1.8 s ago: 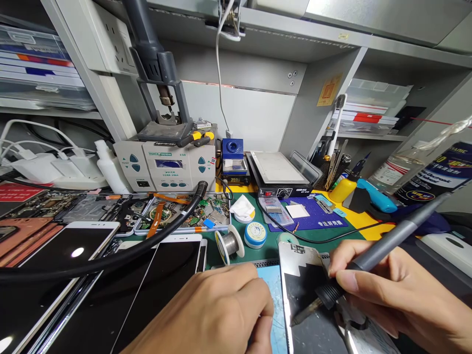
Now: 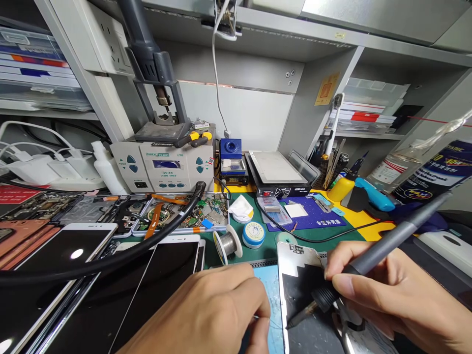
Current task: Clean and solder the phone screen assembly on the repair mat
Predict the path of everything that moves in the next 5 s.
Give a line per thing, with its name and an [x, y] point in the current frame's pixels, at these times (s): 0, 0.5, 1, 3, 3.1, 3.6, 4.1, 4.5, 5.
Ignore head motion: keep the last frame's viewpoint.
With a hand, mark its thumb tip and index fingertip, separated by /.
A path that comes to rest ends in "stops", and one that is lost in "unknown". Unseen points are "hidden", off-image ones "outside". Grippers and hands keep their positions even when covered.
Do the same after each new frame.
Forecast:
right hand: [329, 278]/[331, 289] [332, 272]/[333, 286] [332, 271]/[334, 285] [328, 266]/[331, 280] stops

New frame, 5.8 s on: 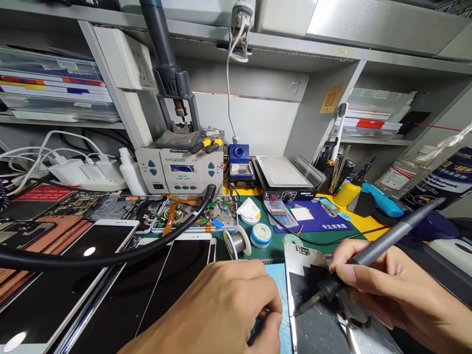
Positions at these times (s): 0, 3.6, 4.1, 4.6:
gray soldering iron: [368, 255] [386, 285] [389, 287] [394, 297]
left hand: [270, 314]/[272, 333] [258, 306]/[262, 328] unknown
right hand: [333, 264]/[341, 283] [346, 301]/[341, 299] [348, 305]/[343, 303] [349, 309]/[352, 322]

